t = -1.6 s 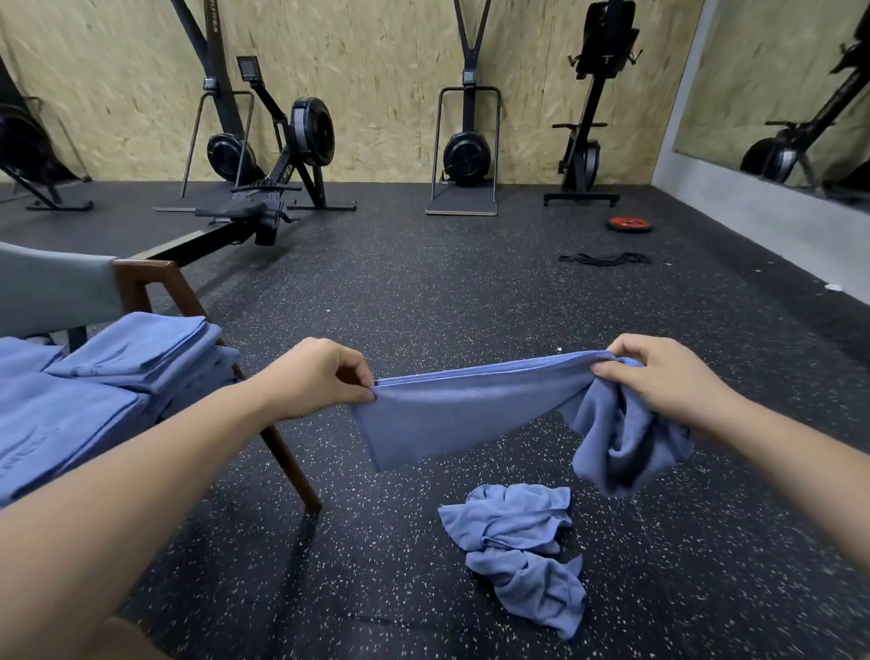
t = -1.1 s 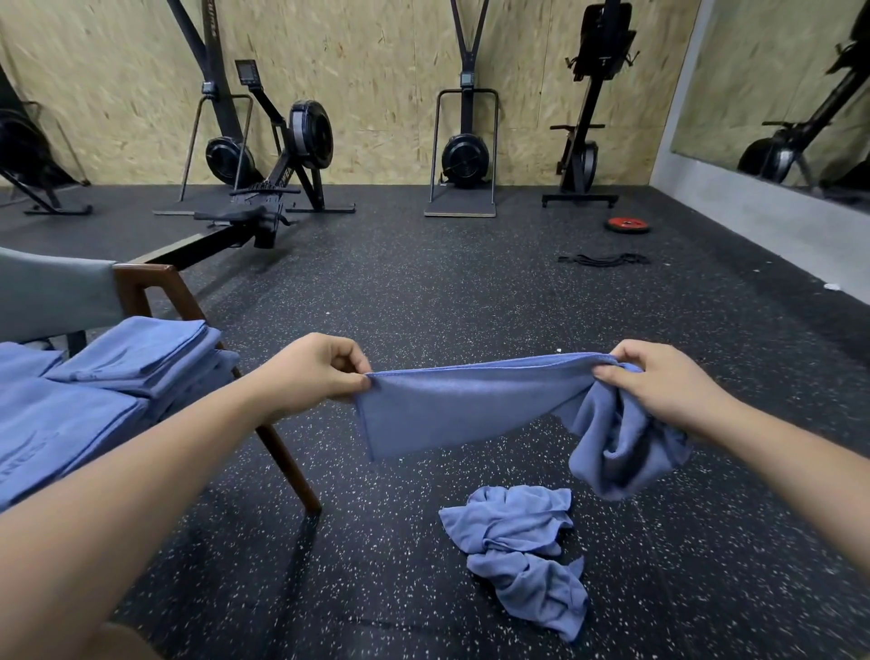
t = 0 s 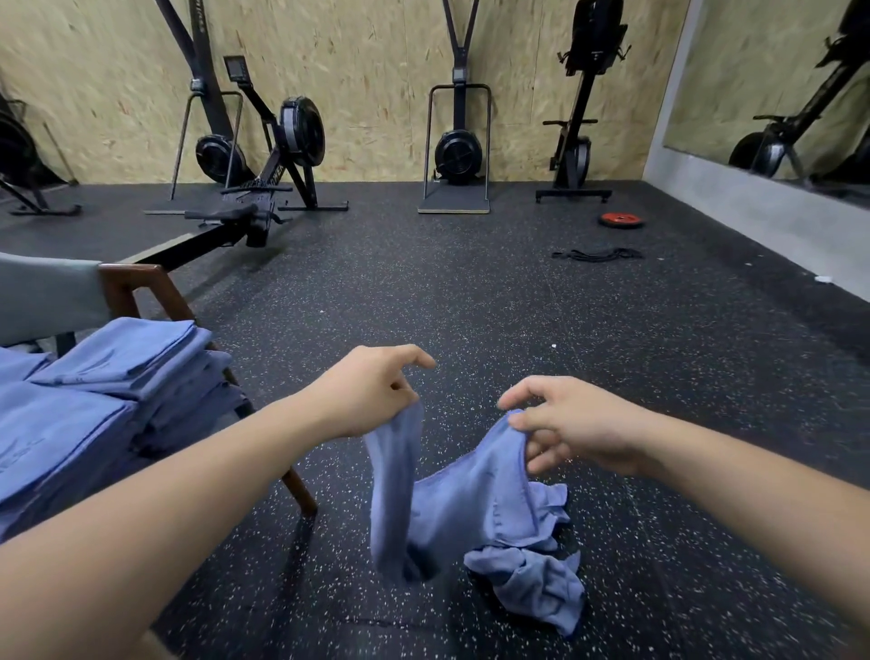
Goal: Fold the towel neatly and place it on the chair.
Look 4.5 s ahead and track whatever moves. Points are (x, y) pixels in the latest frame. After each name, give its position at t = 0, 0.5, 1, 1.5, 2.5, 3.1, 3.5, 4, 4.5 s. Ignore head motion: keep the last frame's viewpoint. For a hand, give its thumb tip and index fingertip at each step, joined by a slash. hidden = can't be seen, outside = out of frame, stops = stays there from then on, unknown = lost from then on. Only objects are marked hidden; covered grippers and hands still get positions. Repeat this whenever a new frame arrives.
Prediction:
blue towel: (449, 497) (472, 489) (474, 460) (495, 448) (488, 453) (467, 424) (445, 510) (514, 483) (490, 443)
left hand: (406, 389)/(434, 365) (465, 382)/(489, 362) (475, 385)/(499, 334) (443, 381)/(466, 382) (459, 375)/(439, 385) (443, 360)/(441, 341) (481, 408)/(484, 363) (503, 447)/(488, 398) (468, 442)/(473, 421)
right hand: (513, 422)/(503, 412) (489, 408)/(468, 371) (492, 396)/(479, 397) (512, 357)/(520, 368) (503, 356)/(511, 362) (524, 371)/(532, 370) (462, 433)/(464, 386) (491, 413)/(524, 404) (527, 350)/(548, 347)

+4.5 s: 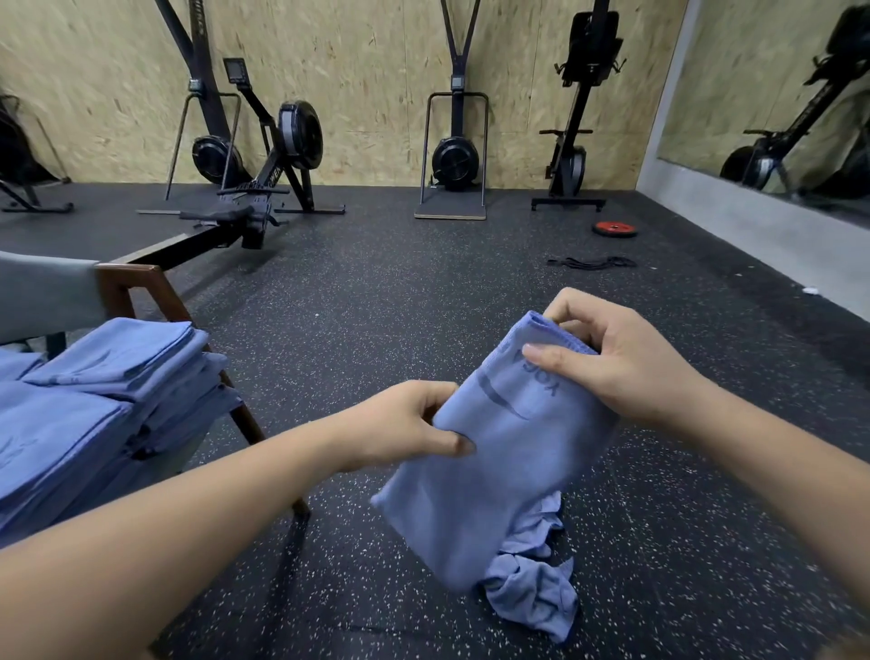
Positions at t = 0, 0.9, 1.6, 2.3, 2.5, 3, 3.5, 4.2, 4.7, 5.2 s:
blue towel: (489, 449) (505, 364) (490, 422) (459, 429) (458, 417) (475, 408) (465, 466) (392, 414) (165, 374) outside
left hand: (467, 448)/(471, 427) (383, 340)/(378, 354) (443, 340)/(413, 357) (480, 381)/(466, 362) (464, 378)/(463, 363) (412, 383)/(409, 366) (481, 411)/(467, 394) (341, 388)/(339, 356) (153, 322)/(117, 336) outside
right hand: (528, 357)/(548, 354) (631, 277)/(639, 292) (546, 339)/(559, 352) (505, 362)/(480, 367) (494, 388)/(509, 352) (519, 380)/(521, 366) (480, 425)/(485, 382) (422, 376)/(422, 367) (194, 373)/(198, 333) outside/(9, 315)

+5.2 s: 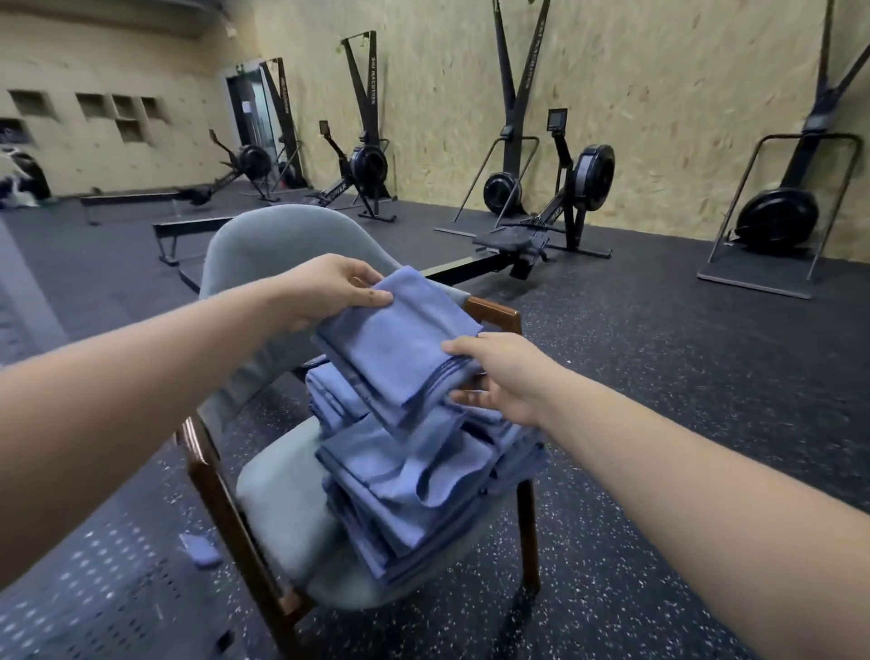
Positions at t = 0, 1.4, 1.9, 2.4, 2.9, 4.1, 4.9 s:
blue towel: (401, 340) (667, 502) stops
left hand: (394, 299)/(387, 296) (732, 581)/(740, 569) outside outside outside outside outside
right hand: (439, 350)/(448, 349) (808, 581)/(813, 583) outside outside outside outside outside

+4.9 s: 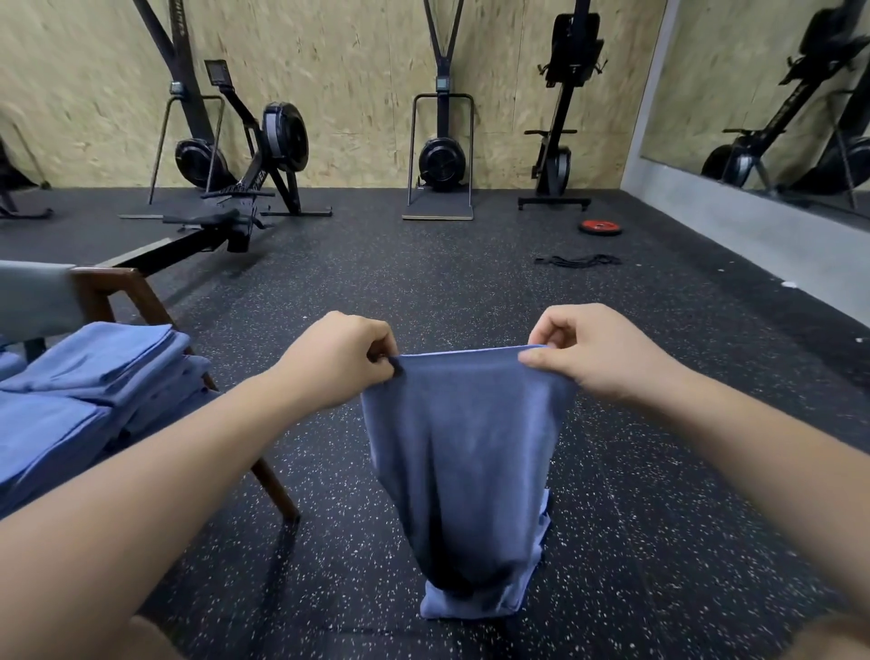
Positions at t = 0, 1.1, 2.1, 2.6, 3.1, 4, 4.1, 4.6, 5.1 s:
blue towel: (469, 456) (470, 428) (485, 450) (464, 436) (492, 425) (509, 462) (516, 460) (536, 448) (538, 430)
left hand: (383, 367)/(388, 362) (385, 290)/(382, 306) (475, 345)/(472, 337) (423, 319)/(426, 318) (417, 306)/(414, 288) (491, 395)/(481, 369) (495, 397)/(482, 386) (506, 389)/(488, 381) (499, 408)/(465, 416)
right hand: (523, 358)/(536, 358) (548, 332)/(541, 324) (489, 340)/(506, 359) (519, 391)/(554, 392) (540, 312)/(560, 298) (485, 359)/(502, 354) (490, 351)/(504, 346) (508, 326)/(513, 330) (528, 303)/(535, 308)

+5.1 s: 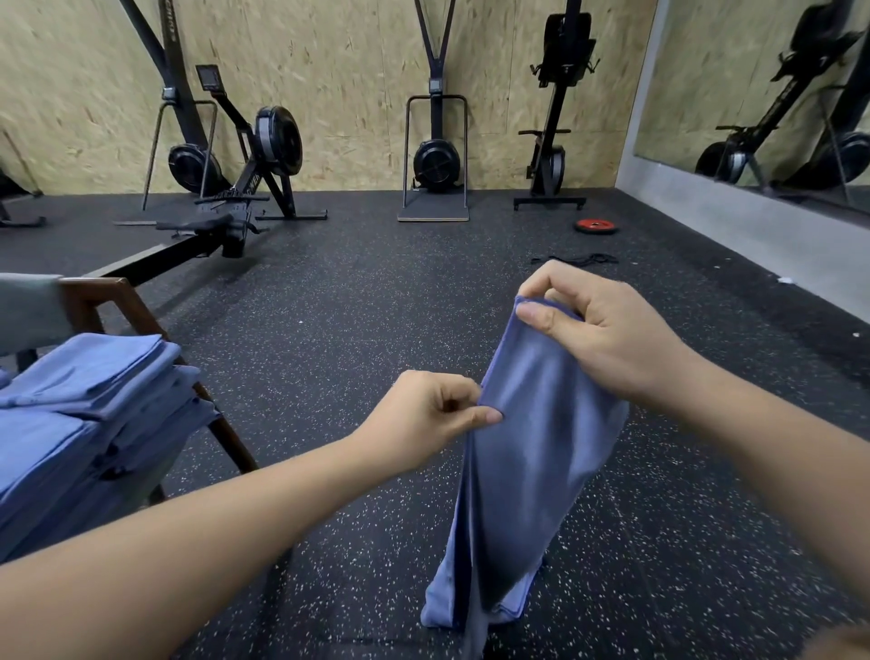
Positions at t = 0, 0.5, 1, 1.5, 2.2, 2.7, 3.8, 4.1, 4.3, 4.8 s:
blue towel: (533, 442) (489, 405) (472, 458) (490, 409) (498, 425) (509, 423) (490, 382) (498, 398) (494, 471) (503, 517)
left hand: (495, 416)/(460, 425) (453, 380)/(443, 358) (469, 391)/(454, 364) (432, 414)/(431, 396) (443, 425)/(451, 419) (477, 435)/(483, 435) (372, 412)/(369, 408) (381, 403)/(384, 404) (407, 417)/(407, 416) (457, 446)/(459, 442)
right hand: (522, 310)/(529, 314) (554, 286)/(562, 283) (484, 384)/(493, 388) (537, 321)/(543, 331) (519, 328)/(526, 340) (528, 319)/(540, 333) (576, 303)/(583, 316) (561, 334)/(573, 339) (515, 385)/(527, 364) (467, 455)/(475, 446)

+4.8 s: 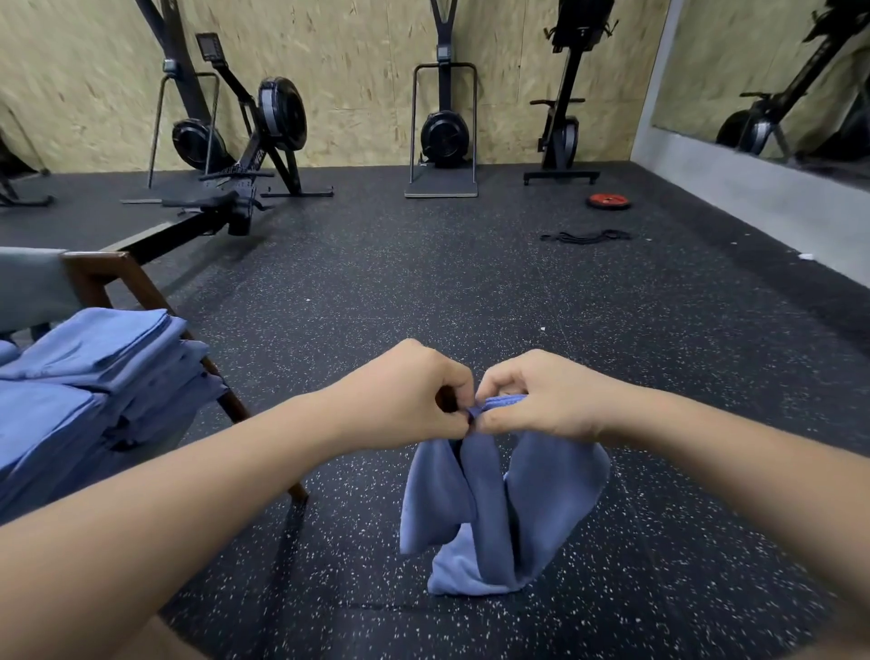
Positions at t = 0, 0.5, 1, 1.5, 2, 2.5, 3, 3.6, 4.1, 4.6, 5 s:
blue towel: (510, 490) (526, 436) (521, 404) (527, 403) (529, 410) (468, 498) (447, 469) (464, 453) (490, 424) (483, 441) (471, 424)
left hand: (464, 420)/(465, 415) (434, 397)/(406, 399) (412, 360)/(393, 369) (404, 342)/(382, 348) (400, 330)/(375, 344) (424, 359)/(405, 351) (449, 380)/(446, 345) (456, 381)/(476, 339) (432, 363)/(455, 366) (454, 361)/(430, 373) (430, 367)/(408, 374)
right hand: (474, 428)/(482, 419) (509, 373)/(526, 373) (549, 361)/(562, 362) (552, 364)/(563, 367) (551, 375)/(562, 376) (518, 392)/(511, 383) (477, 394)/(446, 359) (483, 374)/(466, 371) (502, 333)/(515, 348) (494, 345)/(504, 359) (510, 342)/(521, 356)

